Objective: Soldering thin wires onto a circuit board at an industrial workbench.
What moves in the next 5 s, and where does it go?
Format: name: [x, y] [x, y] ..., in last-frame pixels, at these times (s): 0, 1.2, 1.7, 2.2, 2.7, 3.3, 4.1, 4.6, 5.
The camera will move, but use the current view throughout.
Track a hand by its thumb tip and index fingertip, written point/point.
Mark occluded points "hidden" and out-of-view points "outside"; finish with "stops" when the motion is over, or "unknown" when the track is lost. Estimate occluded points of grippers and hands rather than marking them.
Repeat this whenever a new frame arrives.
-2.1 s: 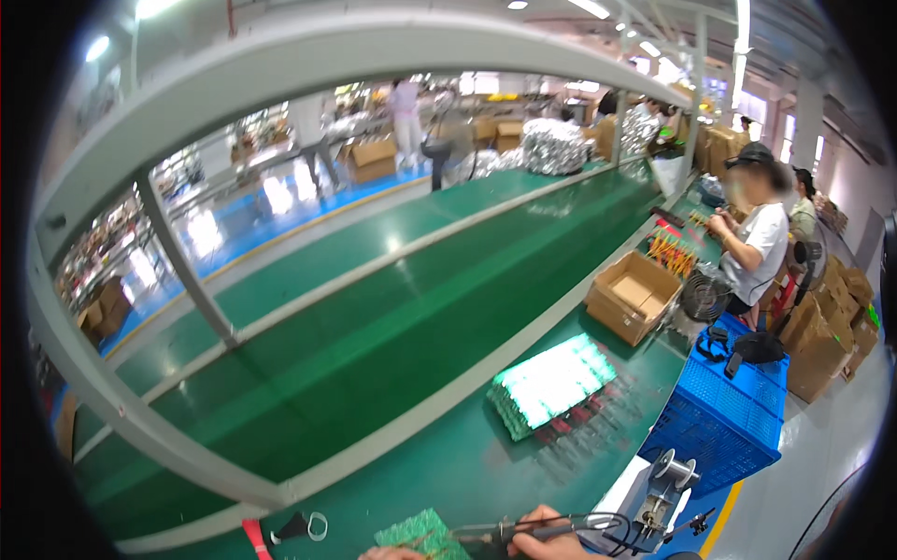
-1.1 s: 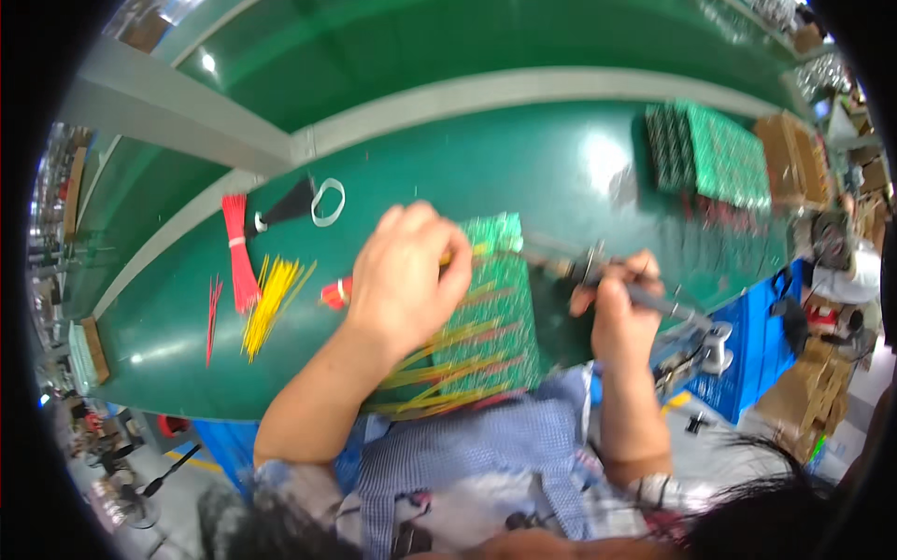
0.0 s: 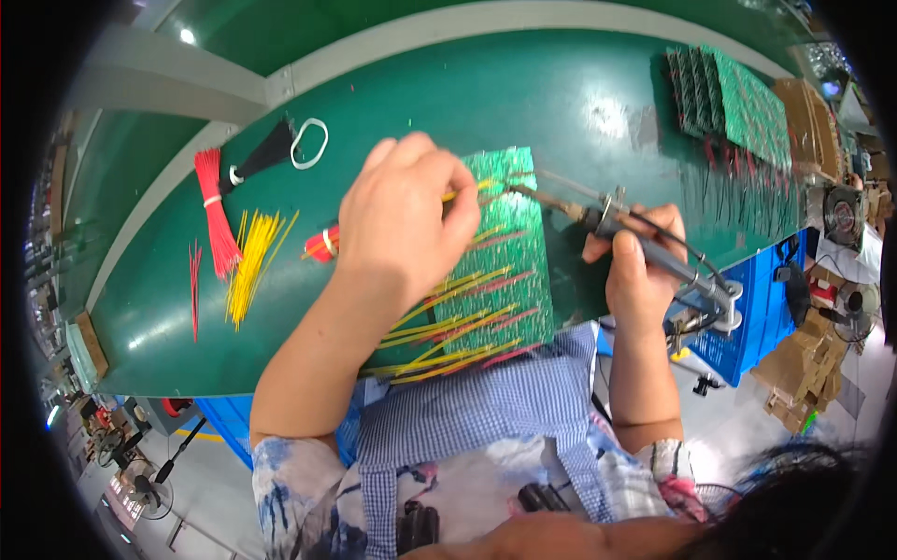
soldering iron with solder feeder: [625, 235] [638, 231] [636, 228] [650, 231] [653, 235] [654, 266] [636, 260] [658, 259] [658, 258]
couple of yellow wires: [462, 190] [483, 191] [482, 190] [480, 185] [443, 206] [486, 228] [474, 224] [490, 226] [440, 251]
left hand: [458, 193]/[452, 194] [484, 191]/[482, 190] [484, 188]/[481, 190] [488, 187]/[484, 185] [438, 226]/[434, 208] [493, 228]/[494, 227] [485, 222]/[488, 222] [493, 224]/[497, 221] [433, 267]/[439, 259]
right hand: [615, 232]/[631, 230] [636, 226]/[646, 225] [631, 224]/[644, 224] [648, 227]/[655, 227] [652, 230]/[657, 229] [656, 258]/[656, 257] [621, 256]/[636, 253] [658, 258]/[662, 254] [668, 260]/[664, 249]

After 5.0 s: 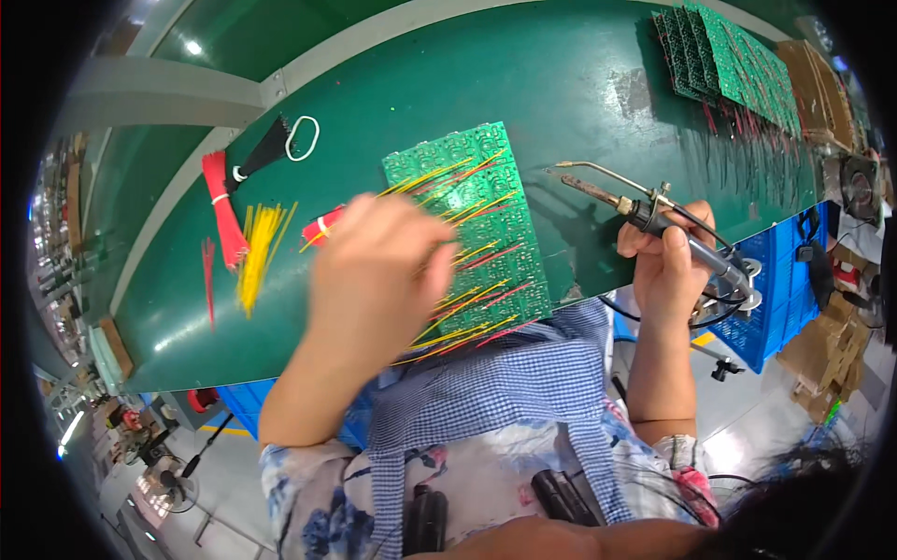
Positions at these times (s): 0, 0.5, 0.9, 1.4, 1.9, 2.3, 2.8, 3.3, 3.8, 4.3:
soldering iron with solder feeder: [664, 230] [684, 220] [670, 224] [672, 220] [671, 224] [666, 226] [686, 256] [664, 265] [656, 264] [669, 269]
small bunch of yellow wires: hidden [271, 240] [252, 246] [245, 221] [267, 211] [272, 216] [490, 242] [477, 256] stops
left hand: [432, 247]/[436, 237] [278, 263]/[264, 249] [251, 248]/[248, 246] [243, 227]/[244, 213] [264, 224]/[265, 218] [267, 233]/[265, 222] [488, 250]/[486, 244] [474, 261]/[472, 259] stops
right hand: [674, 230]/[672, 221] [697, 223]/[686, 213] [682, 223]/[677, 210] [689, 224]/[681, 212] [682, 223]/[679, 215] [668, 221]/[672, 214] [695, 257]/[688, 247] [664, 262]/[670, 261] [649, 263]/[664, 261] [667, 272]/[674, 261]

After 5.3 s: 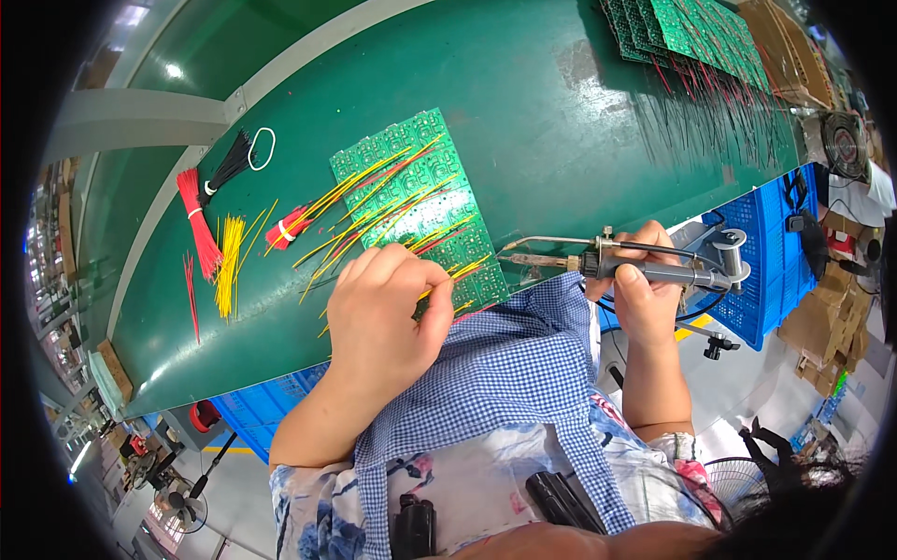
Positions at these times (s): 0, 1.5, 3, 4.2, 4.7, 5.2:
soldering iron with solder feeder: [624, 267] [648, 282] [645, 283] [664, 253] [629, 249] [458, 281]
small bunch of yellow wires: [446, 281] [460, 310] [471, 301] [444, 315] stops
small bunch of loose red wires: [191, 291] [191, 291] [191, 291] [183, 273] [289, 312] [438, 347]
left hand: [433, 285]/[435, 286] [446, 326]/[443, 325] [464, 315]/[459, 315] [183, 287]/[183, 288] [300, 314]/[296, 310] [462, 342]/[470, 326]
right hand: [618, 270]/[629, 260] [650, 284]/[649, 271] [641, 281]/[652, 274] [680, 262]/[669, 242] [637, 256]/[648, 247] [448, 296]/[473, 257]

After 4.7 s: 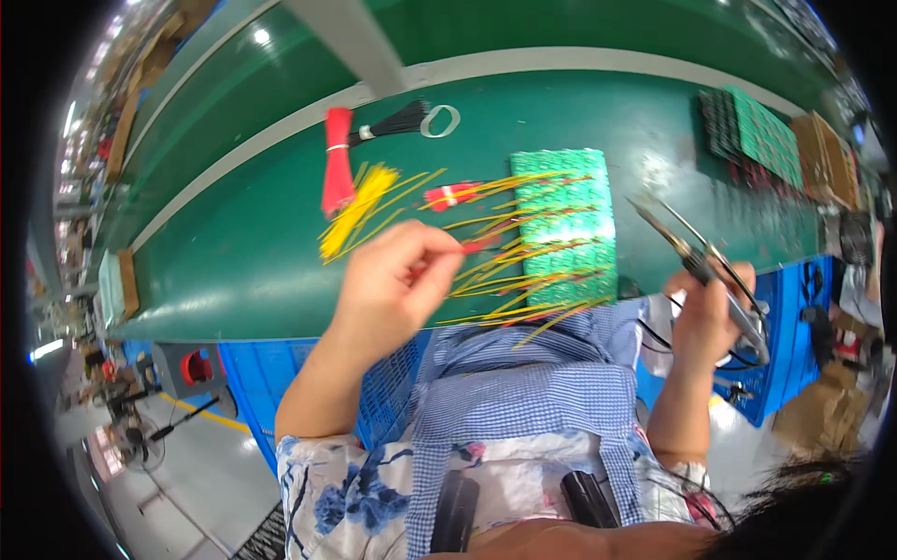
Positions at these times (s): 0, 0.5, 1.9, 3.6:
soldering iron with solder feeder: [705, 274] [622, 257] [647, 315] [644, 287]
small bunch of loose red wires: [467, 249] [606, 302] [532, 296] [519, 259]
left hand: [451, 263]/[450, 258] [586, 320]/[599, 305] [523, 303]/[518, 302] [515, 274]/[512, 273]
right hand: [711, 277]/[716, 277] [614, 265]/[634, 245] [637, 315]/[649, 306] [636, 288]/[651, 282]

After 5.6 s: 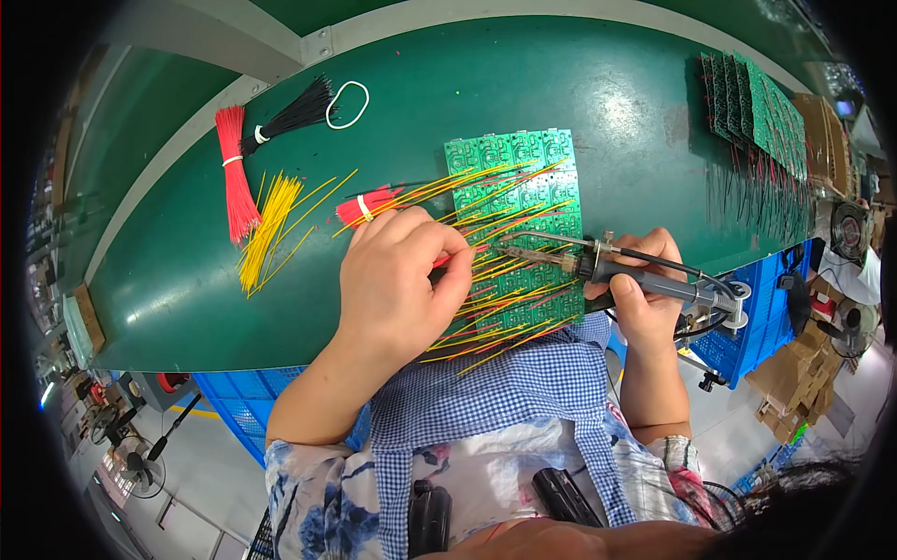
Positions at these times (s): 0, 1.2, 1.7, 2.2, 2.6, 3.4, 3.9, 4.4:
soldering iron with solder feeder: [619, 273] [648, 250] [624, 246] [619, 247] [658, 243] [621, 209] [617, 209] [660, 213]
small bunch of loose red wires: [448, 259] [448, 230] [458, 219] [464, 212] [458, 207] [435, 184] [433, 188] [430, 178]
left hand: [458, 255]/[450, 255] [457, 226]/[454, 226] [454, 216]/[452, 218] [453, 217]/[451, 215] [451, 216]/[449, 215] [442, 176]/[437, 174] [443, 178]/[439, 174] [442, 185]/[437, 181]
right hand: [612, 278]/[628, 263] [652, 248]/[654, 240] [611, 247]/[629, 236] [603, 248]/[626, 240] [659, 247]/[663, 239] [607, 203]/[630, 207] [603, 205]/[623, 206] [657, 209]/[664, 206]

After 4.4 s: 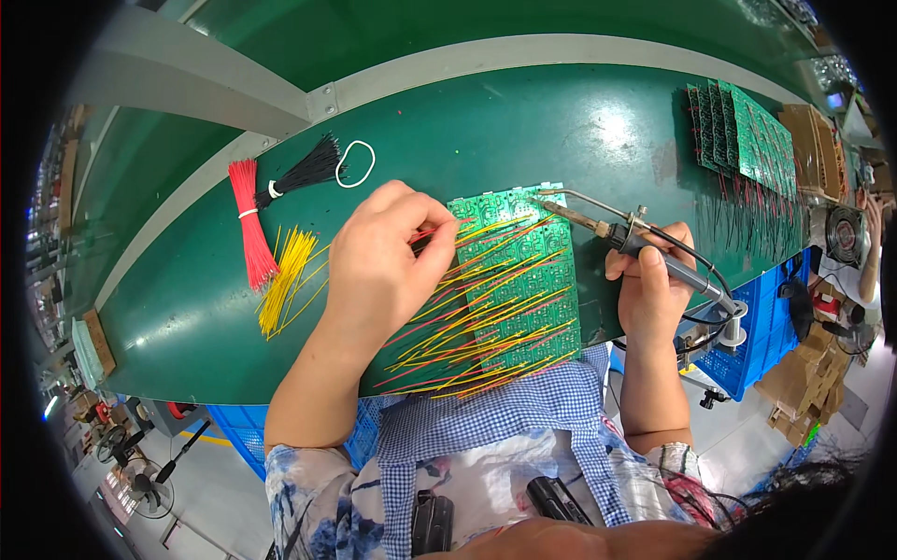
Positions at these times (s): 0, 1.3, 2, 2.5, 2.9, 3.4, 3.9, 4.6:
soldering iron with solder feeder: [648, 251] [637, 244] [639, 245] [627, 253] [626, 254] [632, 260] [655, 238] [665, 258]
small bunch of loose red wires: [435, 231] hidden [456, 224] [475, 227] [489, 223] [492, 222] [422, 227] [422, 227]
right hand: [644, 248]/[651, 244] [630, 239]/[640, 238] [634, 242]/[644, 238] [618, 250]/[631, 247] [616, 251]/[630, 248] [623, 257]/[637, 253] [665, 236]/[660, 230] [679, 258]/[669, 252]

